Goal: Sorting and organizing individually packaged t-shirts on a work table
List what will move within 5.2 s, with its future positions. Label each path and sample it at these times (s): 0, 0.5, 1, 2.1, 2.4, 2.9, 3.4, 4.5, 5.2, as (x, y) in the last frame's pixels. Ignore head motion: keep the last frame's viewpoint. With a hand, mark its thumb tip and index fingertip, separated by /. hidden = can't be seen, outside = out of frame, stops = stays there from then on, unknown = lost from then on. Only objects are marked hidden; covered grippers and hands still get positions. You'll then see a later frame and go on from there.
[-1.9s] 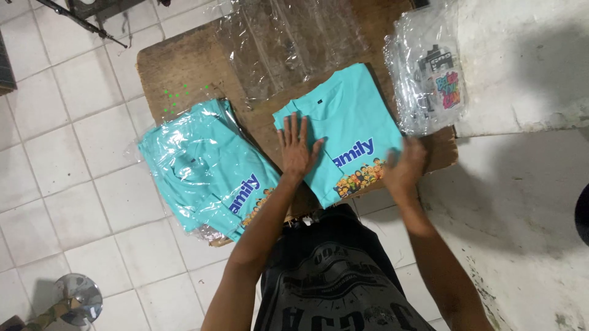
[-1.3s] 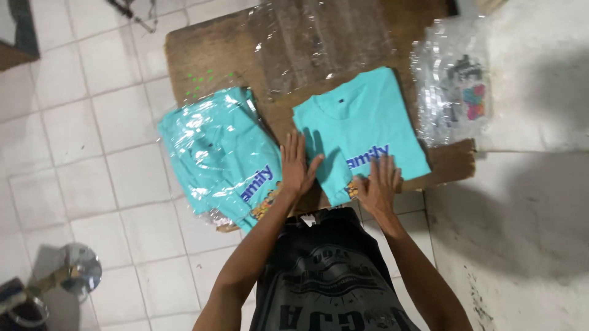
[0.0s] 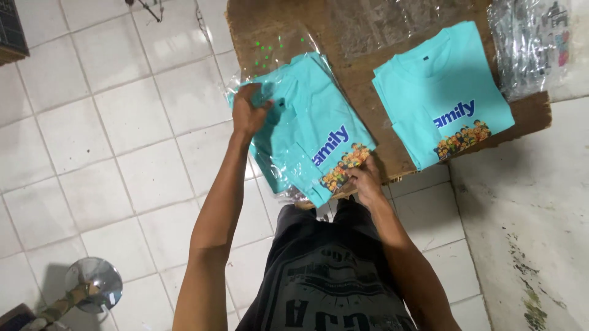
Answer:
turquoise printed t-shirt: (315, 136) (320, 140) (333, 154) (333, 157) (345, 171) (471, 225) (556, 97) (449, 100) (447, 98)
clear plastic shirt bag: (290, 112) (294, 114) (297, 125) (299, 129) (298, 129) (299, 126) (294, 125) stops
left hand: (270, 103)/(261, 86) (289, 101)/(273, 88) (282, 96)/(262, 81) (290, 145)/(283, 138) (302, 123)/(283, 105) (298, 117)/(274, 97) (410, 83)/(417, 93) (388, 82)/(376, 76) (390, 103)/(364, 91)
right hand: (344, 168)/(355, 157) (360, 160)/(372, 154) (374, 174)/(393, 158) (319, 199)/(332, 191) (342, 203)/(353, 190) (450, 244)/(454, 213) (574, 141)/(582, 96) (456, 141)/(472, 145) (438, 134)/(448, 123)

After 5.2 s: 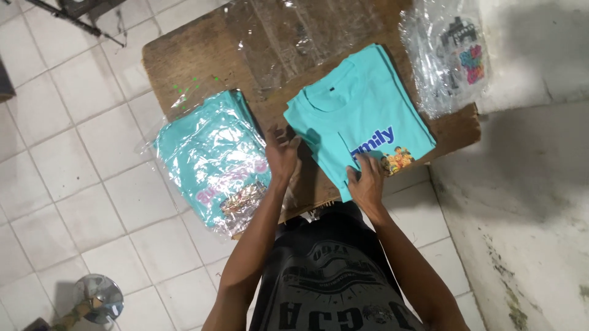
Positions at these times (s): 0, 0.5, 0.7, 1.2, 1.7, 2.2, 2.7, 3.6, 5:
clear plastic shirt bag: (214, 165) (224, 166) (220, 165) (264, 77) (295, 13) (299, 35) stops
turquoise printed t-shirt: (214, 161) (214, 161) (214, 161) (214, 161) (214, 161) (214, 161) (221, 159) (206, 160) (228, 161)
left hand: (299, 138)/(277, 126) (205, 194)/(184, 195) (212, 201)/(191, 201) (225, 127)/(187, 124) (262, 81)/(256, 77) (250, 83)/(228, 79) (210, 192)/(204, 198) (252, 144)/(240, 132) (259, 209)/(257, 208)
right hand: (348, 165)/(355, 154) (279, 166)/(289, 151) (273, 157)/(273, 154) (326, 17)/outside outside (306, 29)/(316, 3) (270, 166)/(273, 144) (255, 168)/(249, 165) (283, 195)/(285, 188)

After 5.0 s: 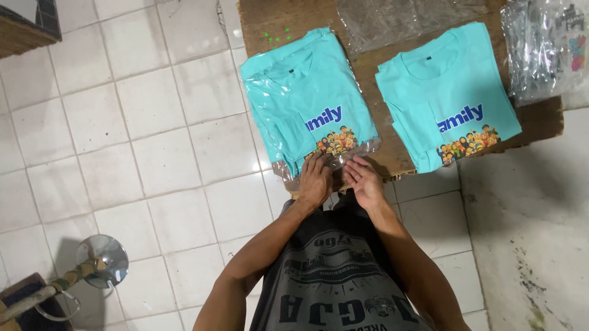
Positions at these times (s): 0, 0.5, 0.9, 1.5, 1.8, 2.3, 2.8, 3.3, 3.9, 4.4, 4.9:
turquoise printed t-shirt: (313, 115) (315, 111) (311, 109) (311, 114) (320, 114) (337, 130) (344, 156) (390, 194) (541, 100) (457, 99) (454, 98)
clear plastic shirt bag: (313, 120) (314, 119) (311, 119) (310, 122) (317, 120) (326, 130) (312, 130) (301, 113) stops
left hand: (330, 172)/(329, 170) (348, 176)/(343, 177) (323, 126)/(314, 116) (295, 98)/(276, 76) (296, 95)/(279, 79) (296, 94)/(278, 79) (296, 93)/(287, 73) (297, 124)/(287, 111) (374, 103)/(388, 117) (390, 59)/(390, 74) (369, 60)/(379, 73)
right hand: (354, 163)/(354, 157) (342, 152)/(337, 149) (333, 144)/(341, 156) (329, 141)/(332, 151) (345, 140)/(349, 149) (352, 165)/(359, 163) (355, 193)/(370, 179) (392, 215)/(410, 198) (546, 130)/(586, 87) (436, 143)/(455, 136) (479, 134)/(491, 139)

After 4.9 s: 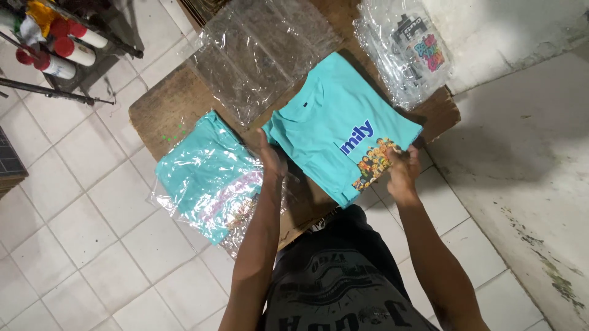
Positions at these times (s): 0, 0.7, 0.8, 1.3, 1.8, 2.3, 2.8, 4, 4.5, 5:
clear plastic shirt bag: (221, 191) (221, 191) (221, 191) (222, 196) (261, 77) (269, 45) (268, 55) stops
turquoise printed t-shirt: (210, 177) (210, 177) (210, 177) (210, 177) (210, 177) (210, 177) (210, 177) (135, 243) (229, 211) (231, 204)
clear plastic shirt bag: hidden hidden hidden hidden (227, 186) (227, 186) (227, 186) (168, 228) (245, 203) (243, 201)
left hand: (256, 125)/(279, 124) (235, 160)/(211, 158) (213, 185)/(189, 187) (214, 226)/(192, 227) (236, 124)/(221, 112) (235, 87)/(228, 88) (204, 152)/(179, 155) (162, 205)/(156, 215) (249, 219)/(229, 206) (258, 221)/(237, 204)
right hand: (387, 146)/(403, 144) (365, 164)/(372, 156) (321, 187)/(322, 177) (266, 168)/(260, 164) (300, 5)/outside (284, 66)/(279, 44) (289, 82)/(288, 61) (220, 220)/(217, 214) (299, 195)/(301, 187) (288, 206)/(279, 203)

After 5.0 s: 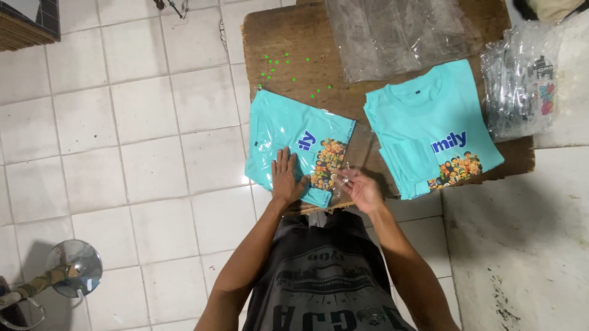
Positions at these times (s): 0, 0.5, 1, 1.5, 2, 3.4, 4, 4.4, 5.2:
turquoise printed t-shirt: (300, 148) (302, 148) (302, 149) (310, 145) (320, 151) (543, 138) (426, 129) stops
clear plastic shirt bag: (311, 151) (313, 151) (313, 152) (313, 152) (314, 150) (305, 149) (298, 142) (298, 142) (299, 133)
left hand: (309, 177)/(295, 154) (296, 164)/(287, 147) (264, 132)/(243, 128) (261, 124)/(258, 130) (260, 117)/(259, 122) (289, 135)/(273, 114) (374, 117)/(357, 117) (377, 127)/(363, 126) (253, 117)/(249, 116)
right hand: (351, 175)/(344, 168) (348, 158)/(346, 154) (333, 168)/(344, 160) (330, 153)/(337, 150) (346, 169)/(356, 169) (532, 138)/(565, 131) (426, 166)/(440, 164) (431, 177)/(451, 174) (345, 134)/(345, 113)

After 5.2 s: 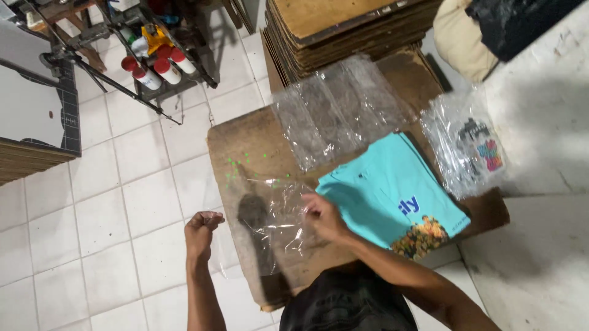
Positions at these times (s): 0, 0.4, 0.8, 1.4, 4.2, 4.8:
clear plastic shirt bag: (262, 225) (324, 117) (332, 114) hidden hidden hidden
stack of clear plastic bags: (341, 109) (341, 109) (341, 109) (331, 117) outside outside
left hand: (221, 217)/(218, 216) (270, 144)/(266, 146) (293, 133)/(283, 139) (300, 137)/(296, 139) outside outside
right hand: (307, 217)/(303, 198) (386, 94)/(395, 68) (381, 92)/(388, 74) (367, 109)/(376, 100) outside unknown

